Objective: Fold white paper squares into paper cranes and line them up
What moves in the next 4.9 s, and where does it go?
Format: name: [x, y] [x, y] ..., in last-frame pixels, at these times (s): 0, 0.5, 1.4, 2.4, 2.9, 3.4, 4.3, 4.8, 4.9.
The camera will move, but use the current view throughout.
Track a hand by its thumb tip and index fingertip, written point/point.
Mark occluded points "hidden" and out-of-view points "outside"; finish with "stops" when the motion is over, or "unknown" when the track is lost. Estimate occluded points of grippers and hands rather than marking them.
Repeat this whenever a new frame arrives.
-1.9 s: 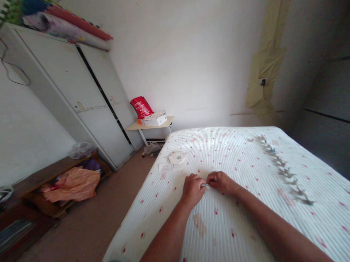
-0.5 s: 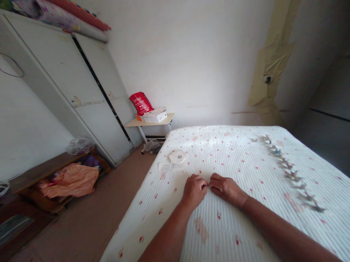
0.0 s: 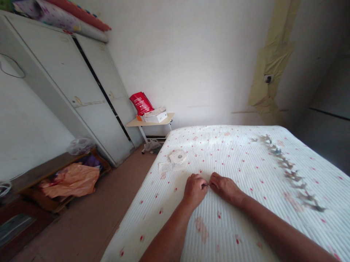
left hand: [205, 186]/[208, 187] [204, 185]/[207, 187] [205, 186]/[207, 187] [205, 185]/[207, 187] [204, 186]/[207, 187] [203, 188]/[208, 177] [207, 183]/[206, 170] stops

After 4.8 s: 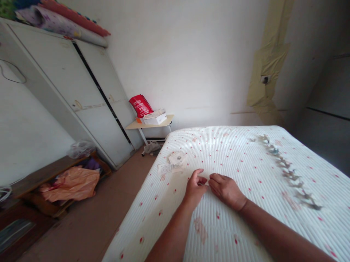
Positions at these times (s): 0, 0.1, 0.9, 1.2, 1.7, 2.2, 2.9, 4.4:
small folded white paper: [207, 183] [207, 183] [210, 188] [211, 189] [210, 190] [210, 189] [211, 190] [213, 191]
left hand: [206, 187]/[203, 171] [206, 187]/[204, 171] [204, 190]/[210, 189] [206, 190]/[211, 190] [205, 190]/[211, 191] [205, 191]/[211, 192] [208, 194]/[211, 194] [219, 199]/[212, 192]
right hand: [211, 183]/[211, 188] [210, 184]/[211, 188] [216, 189]/[213, 189] [214, 188]/[213, 192] [215, 188]/[214, 193] [216, 187]/[214, 190] stops

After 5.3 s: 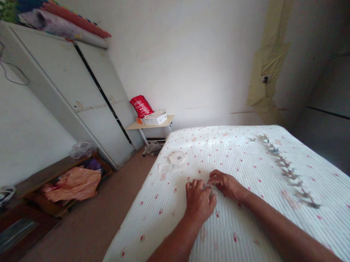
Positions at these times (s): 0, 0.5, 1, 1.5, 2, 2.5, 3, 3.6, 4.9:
left hand: [215, 196]/[211, 192] [210, 193]/[212, 192] [214, 194]/[213, 194] [210, 194]/[210, 195] [209, 198]/[210, 200] [204, 196]/[209, 197] [207, 196]/[207, 201] [207, 197]/[208, 198] [208, 201]/[209, 200]
right hand: [217, 185]/[208, 186] [216, 186]/[211, 190] [216, 186]/[209, 189] [216, 189]/[212, 191] [215, 191]/[213, 195] [214, 193]/[213, 197] [211, 191]/[215, 197] [213, 188]/[214, 192] [214, 191]/[214, 190]

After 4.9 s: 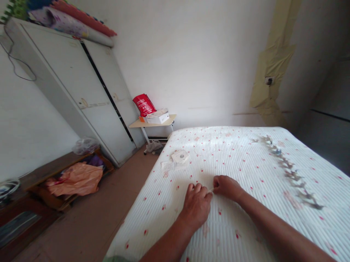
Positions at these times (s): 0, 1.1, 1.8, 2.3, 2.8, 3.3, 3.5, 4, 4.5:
left hand: [210, 199]/[211, 199] [209, 199]/[211, 198] [209, 200]/[212, 197] [206, 191]/[207, 189] [208, 192]/[209, 190] [207, 190]/[209, 189] stops
right hand: [216, 190]/[216, 189] [220, 190]/[217, 190] [221, 189]/[216, 187] [217, 191]/[213, 196] [218, 191]/[213, 192] [216, 191]/[215, 195] [216, 190]/[215, 195] [214, 191]/[217, 194] [213, 188]/[217, 192]

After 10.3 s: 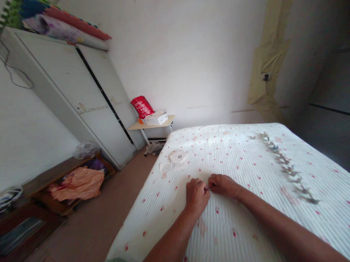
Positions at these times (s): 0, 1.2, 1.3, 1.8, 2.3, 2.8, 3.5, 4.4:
small folded white paper: [208, 189] [210, 190] [209, 190] [209, 189] [207, 191] [208, 190] [205, 181] [205, 182]
left hand: [205, 191]/[207, 192] [206, 190]/[208, 193] [206, 190]/[207, 193] [206, 190]/[206, 192] [199, 192]/[203, 195] [204, 190]/[207, 191] [206, 186]/[207, 180] [205, 186]/[205, 182]

